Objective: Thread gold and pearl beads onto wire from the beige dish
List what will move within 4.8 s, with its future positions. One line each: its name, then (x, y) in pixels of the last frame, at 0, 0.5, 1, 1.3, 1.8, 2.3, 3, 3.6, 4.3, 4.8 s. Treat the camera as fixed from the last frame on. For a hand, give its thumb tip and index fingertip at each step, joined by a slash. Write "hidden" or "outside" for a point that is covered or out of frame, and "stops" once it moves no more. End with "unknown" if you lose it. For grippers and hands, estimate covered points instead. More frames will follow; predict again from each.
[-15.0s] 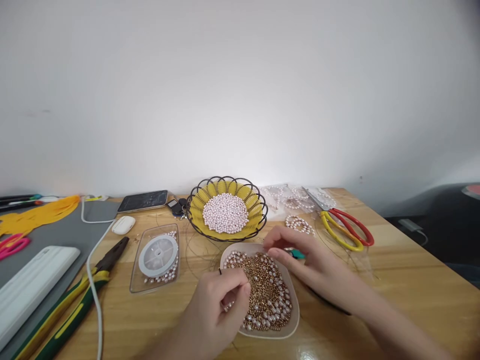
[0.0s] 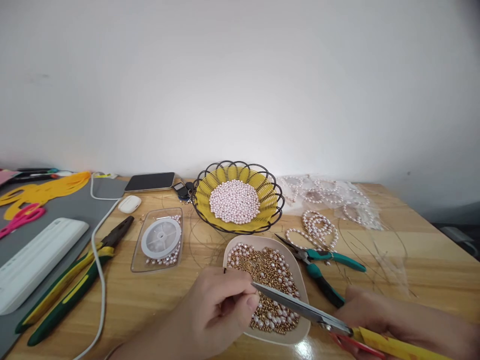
wire strung with pearl beads: hidden hidden (240, 315) (237, 320) (234, 304) (235, 293) (235, 288) (235, 293) (238, 292) (240, 293)
left hand: (254, 297)/(238, 320) (255, 293)/(238, 319) (247, 269)/(236, 307) (244, 270)/(233, 304) (234, 260)/(226, 294) (243, 258)/(235, 288) (243, 257)/(239, 282) (244, 258)/(240, 285) (243, 260)/(241, 288) (242, 262)/(243, 290)

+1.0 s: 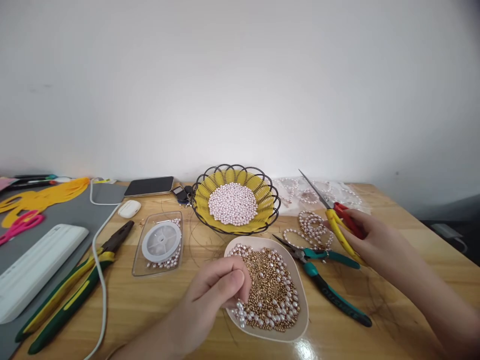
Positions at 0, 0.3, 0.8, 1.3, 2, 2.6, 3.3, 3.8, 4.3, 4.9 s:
wire strung with pearl beads: (240, 312) (237, 316) (235, 302) (235, 292) (235, 287) (235, 292) stops
left hand: (246, 268)/(236, 306) (243, 269)/(233, 303) (233, 259)/(227, 294) (242, 257)/(235, 288) (242, 257)/(239, 282) (243, 258)/(240, 284) (243, 259)/(241, 288) stops
right hand: (329, 223)/(335, 223) (330, 223)/(335, 222) (336, 217)/(339, 220) (292, 257)/(285, 263) (265, 276)/(264, 278) (276, 307)/(261, 328) (282, 283)/(259, 291) (285, 281)/(261, 284) (285, 304)/(245, 296) (273, 301)/(240, 292)

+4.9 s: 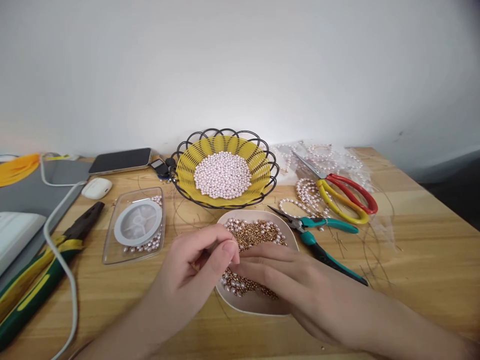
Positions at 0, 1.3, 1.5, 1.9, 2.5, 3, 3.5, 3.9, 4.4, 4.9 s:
beige dish of gold and pearl beads: (258, 262) (258, 262) (258, 262) (258, 262) (258, 262) (258, 262) (258, 262) (258, 262) (259, 274) (257, 274)
right hand: (268, 279)/(231, 273) (273, 267)/(253, 285) (271, 295)/(245, 318) (266, 298)/(243, 310) (256, 303)/(235, 304) (261, 303)/(247, 307) (248, 319)/(248, 306) (258, 317)/(252, 321) (265, 334)/(264, 332) (256, 285)/(260, 301)

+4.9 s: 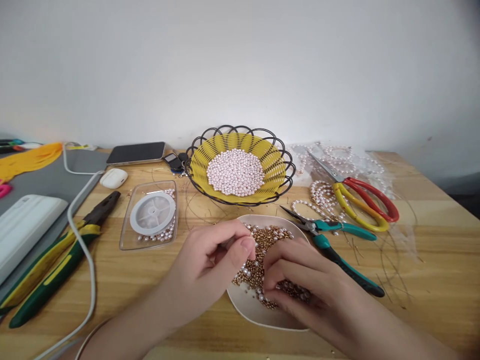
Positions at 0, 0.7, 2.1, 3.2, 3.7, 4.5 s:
beige dish of gold and pearl beads: (271, 272) (271, 272) (270, 278) (271, 279) (274, 283) (283, 289)
right hand: (268, 282)/(271, 298) (256, 326)/(259, 315) (264, 337)/(268, 326) (262, 347)/(274, 327) (265, 323)/(292, 330) (278, 348)/(316, 324)

